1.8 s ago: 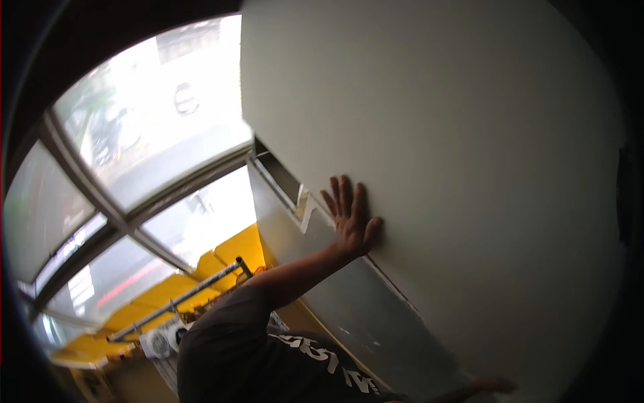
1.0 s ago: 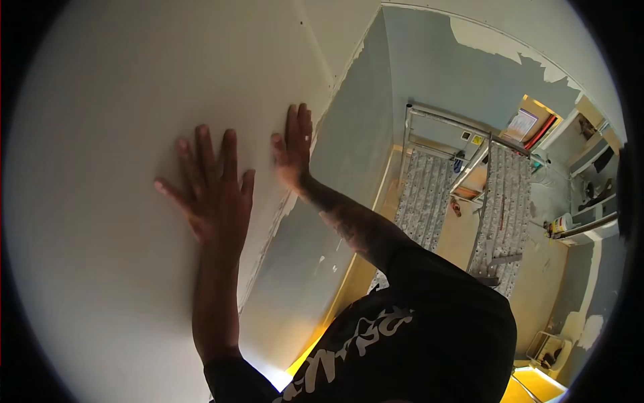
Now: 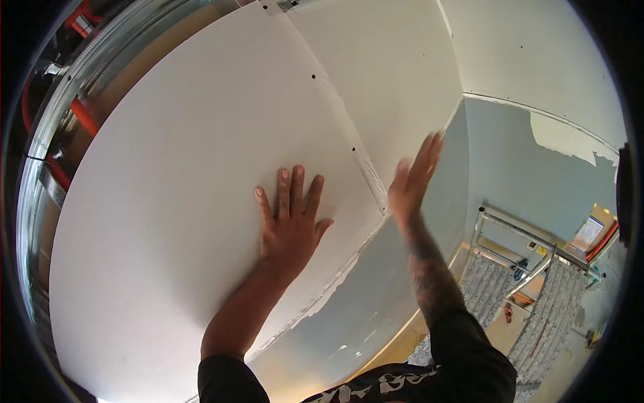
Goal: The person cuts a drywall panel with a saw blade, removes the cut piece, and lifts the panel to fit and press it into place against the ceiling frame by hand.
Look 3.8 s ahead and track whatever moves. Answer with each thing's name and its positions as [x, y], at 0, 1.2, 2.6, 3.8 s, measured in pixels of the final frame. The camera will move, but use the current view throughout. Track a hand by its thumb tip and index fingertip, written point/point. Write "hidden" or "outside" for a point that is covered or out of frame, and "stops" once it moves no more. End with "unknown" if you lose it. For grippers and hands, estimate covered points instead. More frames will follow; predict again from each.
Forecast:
white drywall panel: [191, 217] [208, 207] [251, 161] [254, 154]
left hand: [331, 222]/[318, 179] [322, 227]/[303, 183] [264, 22]/[221, 23] [246, 16]/[210, 26]
right hand: [398, 159]/[433, 137] [237, 101]/[273, 44] [331, 231]/[338, 193] [333, 233]/[337, 198]

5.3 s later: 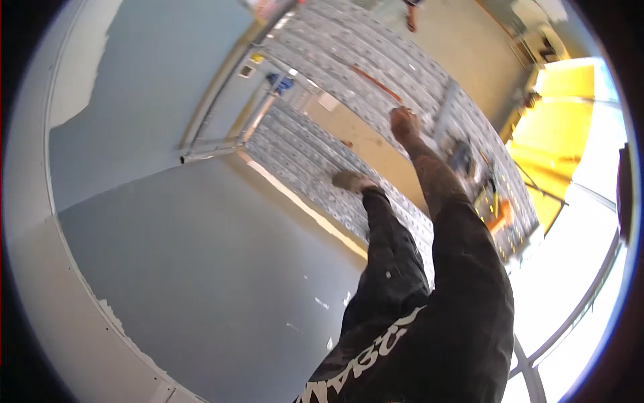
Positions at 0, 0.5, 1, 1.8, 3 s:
orange hacksaw blade: [377, 84] [274, 152] [174, 240] hidden hidden

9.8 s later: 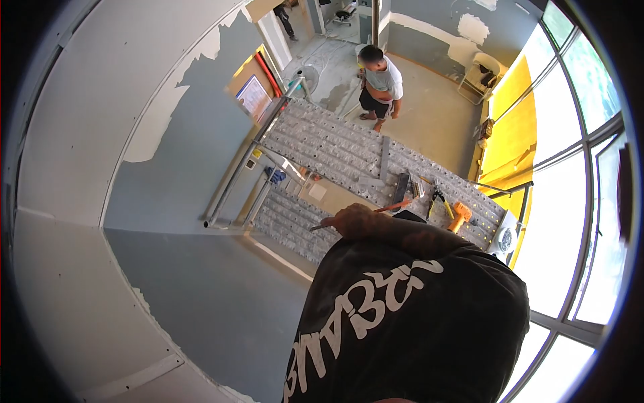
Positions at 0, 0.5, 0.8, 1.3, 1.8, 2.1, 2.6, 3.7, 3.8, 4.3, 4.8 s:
orange hacksaw blade: hidden [368, 212] [365, 211] [365, 210] [365, 211] [365, 211] [323, 200] hidden hidden hidden hidden

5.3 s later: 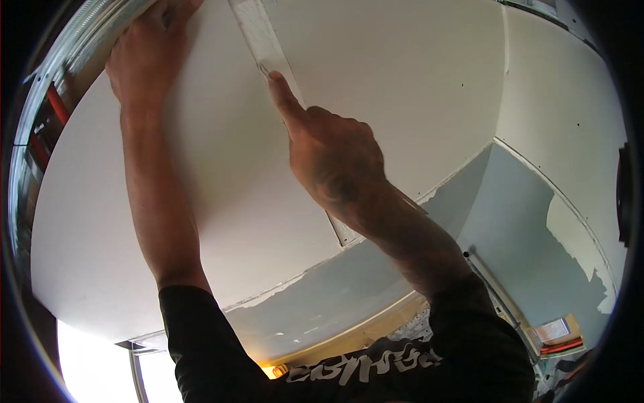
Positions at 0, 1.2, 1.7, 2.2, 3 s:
orange hacksaw blade: [268, 74] hidden [315, 128] hidden hidden
right hand: [303, 130]/[287, 82] [252, 44]/outside [331, 178]/[313, 130] [260, 40]/[257, 3] [267, 29]/outside

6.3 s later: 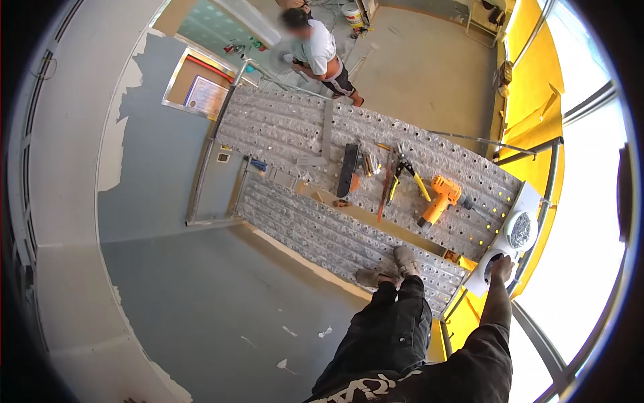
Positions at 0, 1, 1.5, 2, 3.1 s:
white drywall panel: [109, 375] [116, 377] [116, 374] [116, 371] outside

